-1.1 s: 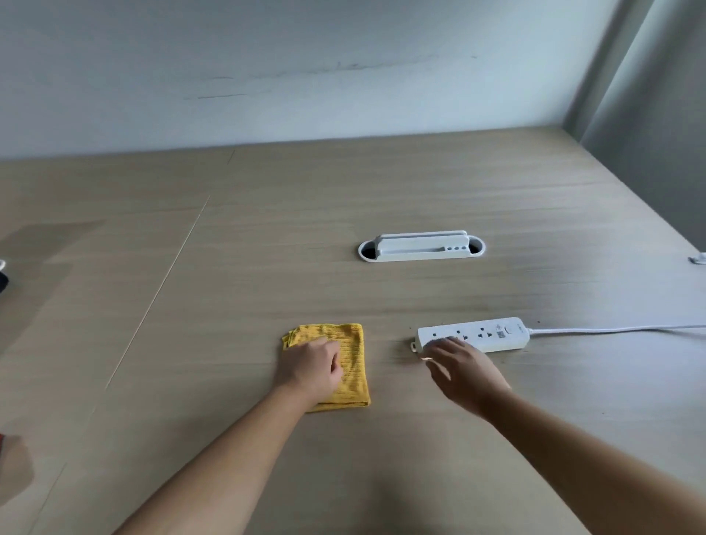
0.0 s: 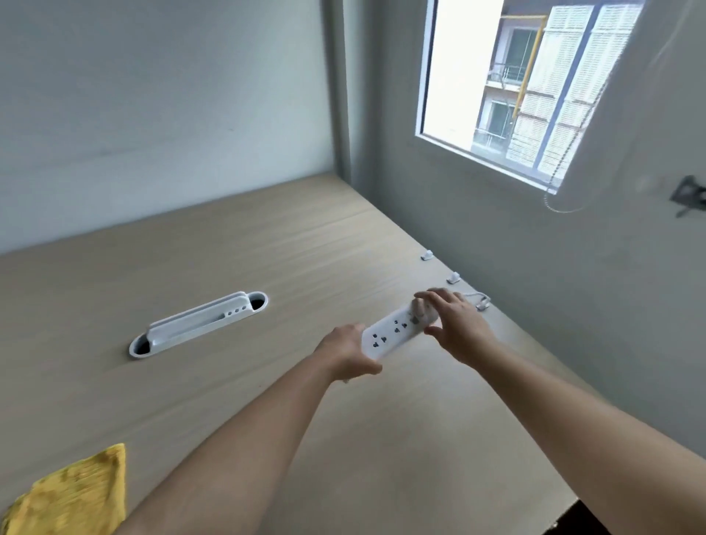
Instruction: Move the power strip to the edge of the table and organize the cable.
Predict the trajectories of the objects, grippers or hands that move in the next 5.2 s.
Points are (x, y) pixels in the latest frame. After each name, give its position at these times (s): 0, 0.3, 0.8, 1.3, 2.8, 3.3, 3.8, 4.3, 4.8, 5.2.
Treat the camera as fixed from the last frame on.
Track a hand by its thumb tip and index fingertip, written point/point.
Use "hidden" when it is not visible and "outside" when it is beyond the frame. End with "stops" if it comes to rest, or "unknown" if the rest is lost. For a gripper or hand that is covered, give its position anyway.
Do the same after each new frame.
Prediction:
white power strip with cable: (392, 330) (486, 321) (526, 350) (545, 352) (515, 335) (510, 331) (500, 324) stops
left hand: (376, 367)/(368, 348) (480, 359)/(464, 344) (492, 287)/(504, 305) (460, 261)/(460, 254) (442, 262)/(440, 263) (440, 252)/(439, 252) (417, 237)/(417, 240) (426, 237)/(421, 241) (428, 245)/(423, 242) (423, 247)/(423, 246)
right hand: (425, 329)/(417, 294) (502, 312)/(497, 322) (509, 308)/(498, 314) (516, 316)/(508, 311) (456, 271)/(466, 279) (453, 275)/(466, 278) (433, 249)/(438, 257) (433, 247)/(442, 252) (432, 245)/(442, 252) (432, 248)/(436, 257)

